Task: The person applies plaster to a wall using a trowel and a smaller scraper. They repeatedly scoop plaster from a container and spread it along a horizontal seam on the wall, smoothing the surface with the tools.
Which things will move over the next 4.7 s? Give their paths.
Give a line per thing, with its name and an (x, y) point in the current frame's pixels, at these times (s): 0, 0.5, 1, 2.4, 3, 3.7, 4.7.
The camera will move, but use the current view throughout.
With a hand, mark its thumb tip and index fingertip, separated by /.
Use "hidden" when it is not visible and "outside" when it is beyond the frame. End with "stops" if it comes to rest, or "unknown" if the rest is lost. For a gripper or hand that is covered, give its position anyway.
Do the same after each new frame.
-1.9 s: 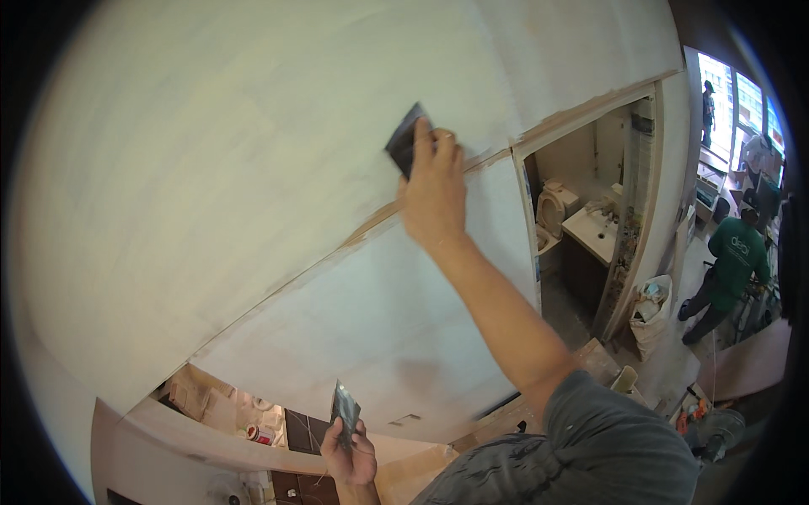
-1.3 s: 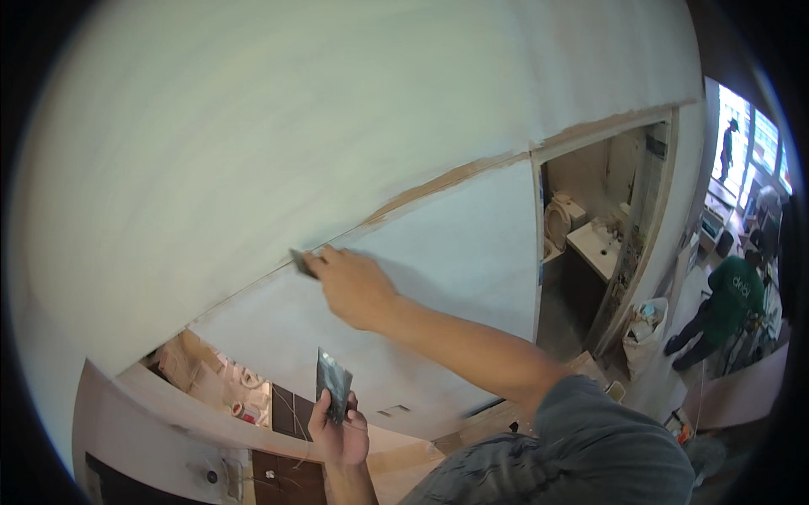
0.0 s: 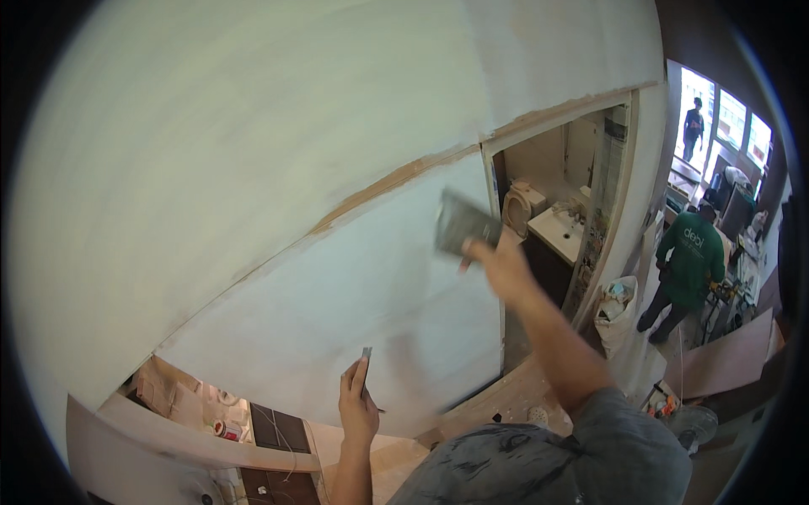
wide metal scraper blade: (466, 227) (493, 121) (429, 153) (326, 265) (377, 359) (440, 389) (534, 332)
dark metal scraper blade: (367, 369) (367, 400) (361, 397) (341, 379) (346, 386) (405, 383) (509, 336)
left hand: (361, 388)/(366, 357) (366, 414)/(365, 391) (358, 408)/(360, 384) (333, 384)/(333, 373) (329, 390)/(334, 365) (391, 376)/(403, 368) (497, 336)/(503, 335)
right hand: (465, 246)/(461, 234) (499, 140)/(503, 117) (425, 184)/(447, 145) (341, 285)/(319, 242) (395, 366)/(366, 355) (456, 394)/(419, 378) (533, 318)/(526, 334)

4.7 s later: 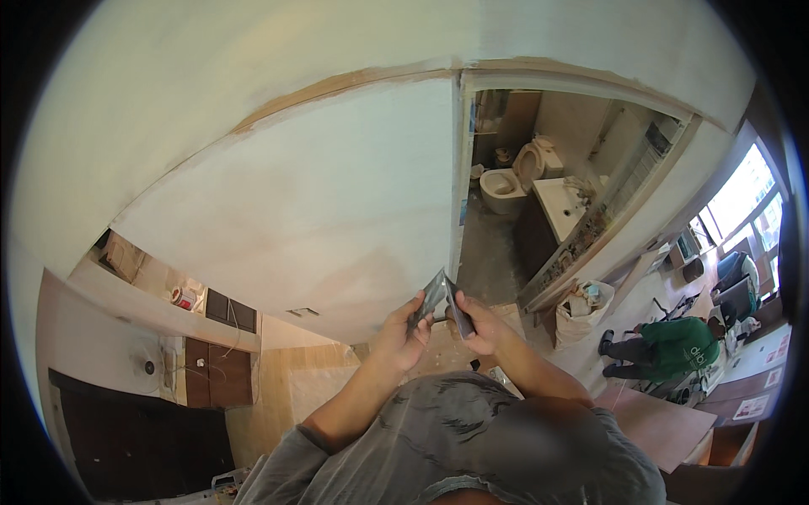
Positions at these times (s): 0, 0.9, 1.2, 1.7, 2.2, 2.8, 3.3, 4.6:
wide metal scraper blade: (458, 307) (488, 284) (478, 291) (428, 324) (396, 287) (410, 292) (411, 304) (446, 327)
dark metal scraper blade: (429, 299) (439, 308) (427, 299) (395, 292) (368, 279) (383, 293) (388, 291) (399, 287)
left hand: (416, 294)/(423, 296) (441, 309)/(437, 294) (431, 296)/(434, 285) (397, 292)/(405, 287) (362, 267)/(372, 264) (375, 284)/(386, 285) (376, 277)/(389, 285) (384, 277)/(393, 283)
right hand: (462, 292)/(449, 304) (489, 294)/(499, 267) (470, 299)/(477, 271) (424, 318)/(420, 302) (415, 303)/(399, 278) (421, 311)/(409, 287) (421, 311)/(412, 282) (455, 307)/(438, 316)

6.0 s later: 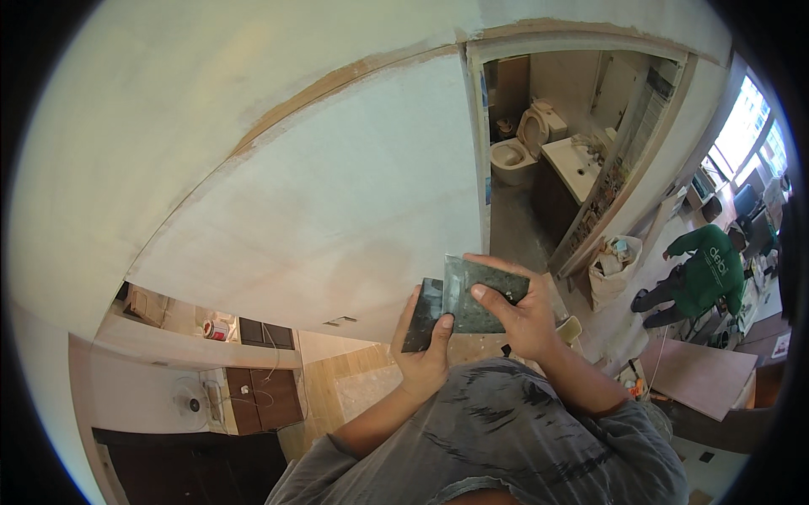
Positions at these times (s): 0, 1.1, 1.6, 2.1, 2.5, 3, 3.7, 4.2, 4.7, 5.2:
wide metal scraper blade: (484, 295) (479, 300) (479, 298) (469, 302) (475, 294) (475, 299) (468, 301) (494, 255) (483, 286) (489, 287)
dark metal scraper blade: (426, 316) (423, 314) (416, 315) (418, 310) (409, 303) (413, 300) (417, 288) (418, 288) (432, 291) (426, 296)
left hand: (444, 318)/(419, 288) (445, 314)/(434, 285) (436, 316)/(419, 290) (441, 314)/(421, 283) (433, 307)/(403, 276) (442, 311)/(416, 275) (411, 299)/(424, 284) (411, 285)/(417, 277) (436, 290)/(444, 281) (416, 282)/(422, 284)
right hand: (476, 289)/(467, 263) (471, 293)/(462, 268) (471, 292)/(462, 265) (467, 297)/(454, 270) (470, 287)/(461, 263) (467, 297)/(458, 271) (463, 298)/(453, 272) (495, 254)/(497, 226) (470, 282)/(463, 262) (492, 270)/(488, 276)

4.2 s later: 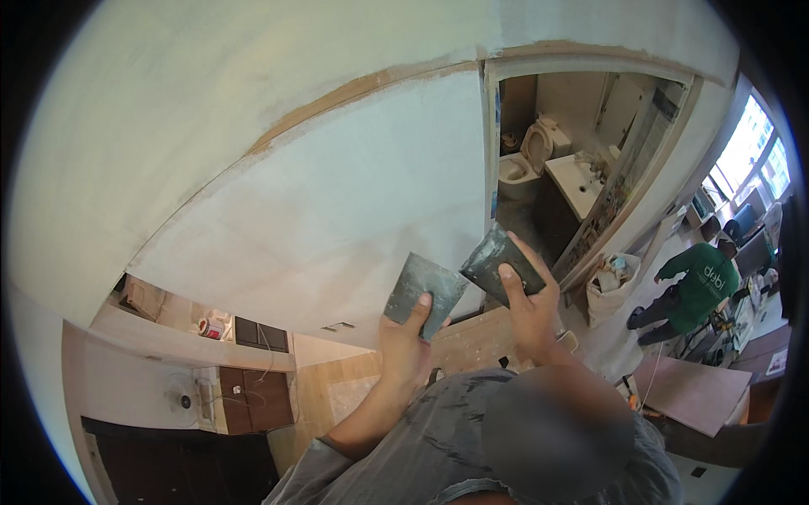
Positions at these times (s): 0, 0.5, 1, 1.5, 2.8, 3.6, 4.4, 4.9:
wide metal scraper blade: (502, 266) (489, 295) (494, 297) (505, 268) (500, 310) (499, 293) (486, 321) (461, 295)
dark metal scraper blade: (425, 295) (438, 298) (432, 304) (453, 325) (440, 313) (439, 299) (437, 285) (423, 284)
left hand: (419, 292)/(424, 284) (443, 298)/(451, 289) (423, 289)/(428, 292) (444, 297)/(459, 302) (431, 303)/(438, 295) (429, 290)/(437, 281) (438, 272)/(438, 272) (410, 270)/(423, 282)
right hand: (503, 265)/(506, 238) (477, 292)/(470, 272) (498, 280)/(493, 287) (520, 258)/(505, 246) (486, 309)/(480, 286) (484, 299)/(484, 273) (487, 329)/(485, 311) (472, 303)/(463, 286)

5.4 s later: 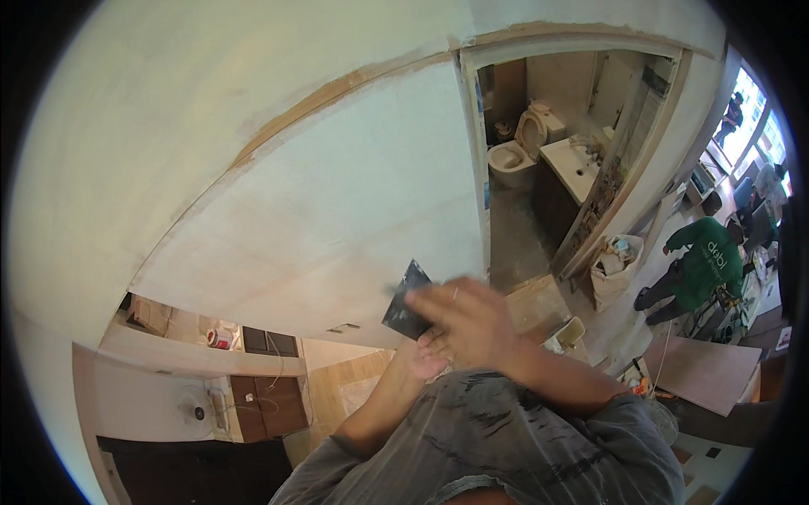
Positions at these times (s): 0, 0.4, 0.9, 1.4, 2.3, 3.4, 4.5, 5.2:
wide metal scraper blade: (402, 293) (498, 252) (553, 283) (550, 328) (545, 407) (557, 359) hidden (561, 366)
dark metal scraper blade: (410, 307) (437, 316) (457, 276) (468, 283) (478, 341) (533, 332) (557, 333) (553, 339)
left hand: (434, 304)/(438, 312) (437, 314)/(439, 326) (449, 263)/(448, 264) (460, 269)/(462, 267) (481, 335)/(480, 337) (534, 327)/(534, 328) (560, 324)/(555, 329) (551, 324)/(549, 334)
right hand: (436, 320)/(416, 298) (508, 233)/(487, 237) (569, 282)/(554, 266) (555, 328)/(560, 317) (553, 390)/(555, 391) (569, 334)/(568, 338) (581, 370)/(579, 369) (578, 342)/(577, 345)

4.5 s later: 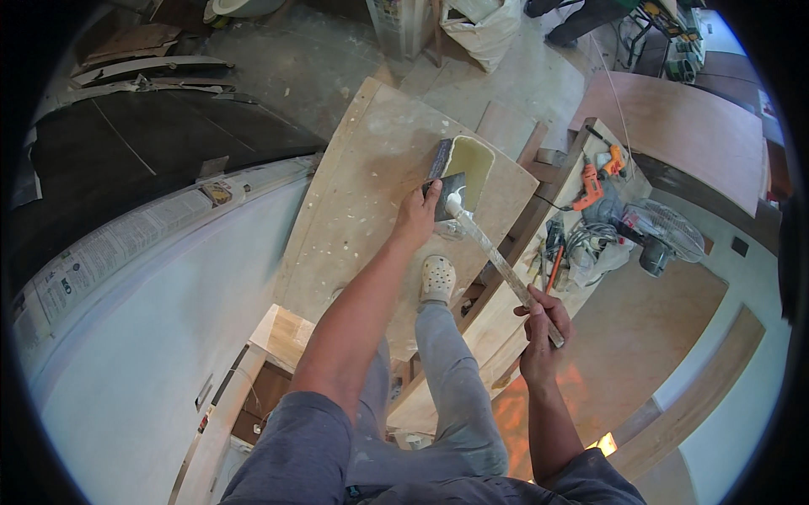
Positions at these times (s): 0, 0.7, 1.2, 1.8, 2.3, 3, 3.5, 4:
wide metal scraper blade: hidden (489, 264) (495, 340) hidden hidden hidden hidden hidden
dark metal scraper blade: (445, 196) (443, 221) (408, 296) hidden hidden hidden hidden hidden
long flat stirring stick: (508, 274) (489, 197) (533, 239) hidden hidden hidden hidden hidden
left hand: (438, 182)/(436, 186) (419, 198)/(431, 213) (366, 318)/(384, 269) unknown
right hand: (537, 303)/(531, 290) (498, 203)/(500, 200) (515, 336)/(505, 325) unknown

